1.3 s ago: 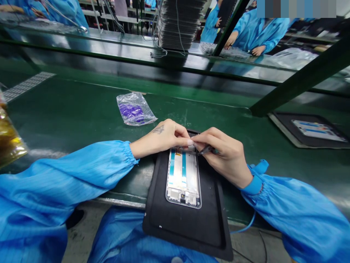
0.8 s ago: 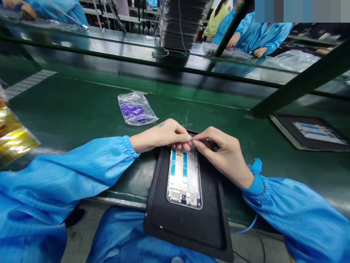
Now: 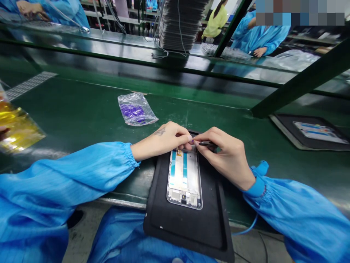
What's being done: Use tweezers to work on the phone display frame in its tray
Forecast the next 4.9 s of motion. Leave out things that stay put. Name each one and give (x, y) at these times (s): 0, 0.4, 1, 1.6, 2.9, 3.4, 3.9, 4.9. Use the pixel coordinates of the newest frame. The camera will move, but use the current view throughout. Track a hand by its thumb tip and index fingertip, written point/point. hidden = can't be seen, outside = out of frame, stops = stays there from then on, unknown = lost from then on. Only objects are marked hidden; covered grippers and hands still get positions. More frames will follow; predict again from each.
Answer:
black tweezers: (209, 145) (207, 143) (229, 129) (212, 142) (236, 136) (245, 133) (191, 158) (171, 145)
left hand: (191, 139)/(191, 148) (188, 136)/(190, 144) (184, 138)/(183, 145) (184, 136)/(183, 143) (194, 143)/(191, 150) (190, 135)/(192, 142) (204, 148)/(196, 153) (184, 147)/(175, 143)
right hand: (198, 142)/(193, 143) (196, 141)/(193, 143) (209, 132)/(205, 135) (196, 144)/(195, 146) (214, 136)/(212, 132) (218, 134)/(210, 137) (201, 150)/(197, 150) (178, 142)/(178, 141)

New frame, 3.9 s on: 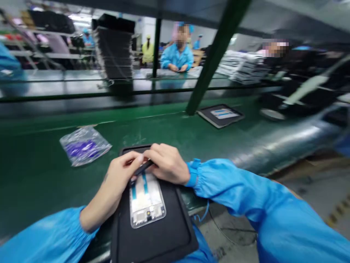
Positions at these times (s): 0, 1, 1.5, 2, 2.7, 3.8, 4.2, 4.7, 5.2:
black tweezers: (142, 169) (125, 164) (128, 160) (136, 149) (137, 147) (152, 132) (151, 133) (146, 140) (147, 137)
left hand: (148, 156)/(147, 162) (134, 161)/(129, 160) (137, 159)/(134, 159) (130, 154)/(131, 157) (129, 151)/(131, 157) (134, 159)/(132, 162) (129, 155)/(132, 158) stops
right hand: (147, 158)/(146, 159) (130, 159)/(131, 157) (137, 155)/(135, 157) (137, 150)/(133, 153) (135, 149)/(132, 152) (142, 134)/(141, 132) (138, 139)/(139, 138) (134, 148)/(135, 148) (137, 142)/(139, 143)

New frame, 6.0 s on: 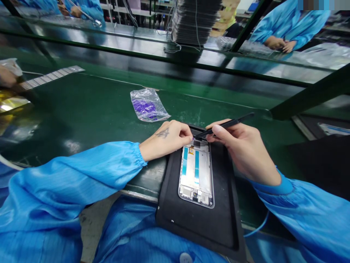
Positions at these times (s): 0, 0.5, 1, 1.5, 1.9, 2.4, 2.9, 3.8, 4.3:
black tweezers: (224, 126) (224, 127) (227, 128) (219, 134) (216, 135) (213, 139) (212, 142) (211, 141) (214, 136)
left hand: (189, 138)/(191, 143) (189, 137)/(190, 143) (189, 136)/(192, 139) (187, 132)/(192, 131) (187, 131)/(191, 132) (188, 133)/(189, 135) stops
right hand: (210, 125)/(208, 128) (209, 127)/(208, 130) (210, 131)/(208, 133) (205, 135)/(201, 133) (203, 136)/(199, 134) (202, 139)/(197, 138) (200, 141)/(196, 138) (198, 141)/(195, 137) (199, 137)/(197, 133)

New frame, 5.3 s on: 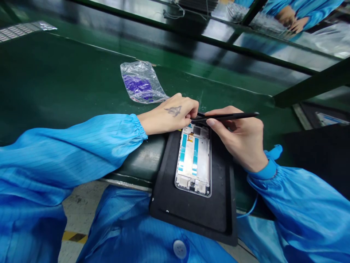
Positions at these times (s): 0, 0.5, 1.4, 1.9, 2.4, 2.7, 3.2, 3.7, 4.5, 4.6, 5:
black tweezers: (224, 117) (224, 117) (224, 117) (224, 118) (222, 120) (222, 121) (224, 117) (224, 117) (225, 117) (226, 117) (235, 113)
right hand: (206, 119)/(204, 114) (205, 119)/(203, 115) (206, 118)/(204, 115) (206, 119)/(203, 116) (204, 120)/(202, 116) (205, 121)/(202, 117) (205, 119)/(203, 115) (206, 119)/(204, 114) (207, 118)/(205, 114) (208, 117)/(206, 114) (214, 113)/(212, 112)

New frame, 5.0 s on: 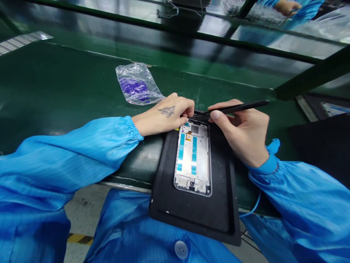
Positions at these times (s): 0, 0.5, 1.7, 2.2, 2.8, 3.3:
black tweezers: (231, 110) (222, 121) (252, 136) (234, 148) (232, 144) (237, 139)
left hand: (184, 117)/(189, 119) (183, 114)/(189, 115) (199, 113)/(196, 122) (206, 115)/(201, 124) (208, 112)/(202, 118) (206, 109)/(201, 115)
right hand: (210, 110)/(208, 110) (202, 126)/(198, 122) (218, 127)/(220, 121) (214, 133)/(211, 128) (215, 131)/(212, 123) (215, 130)/(211, 125)

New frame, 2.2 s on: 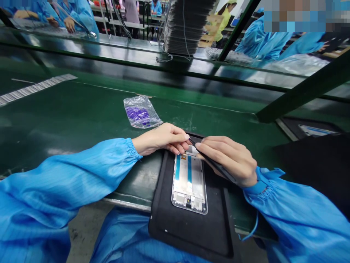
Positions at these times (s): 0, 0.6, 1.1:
black tweezers: (216, 164) (214, 161) (216, 157)
left hand: (193, 137)/(190, 145) (194, 135)/(191, 140) (193, 133)/(190, 138)

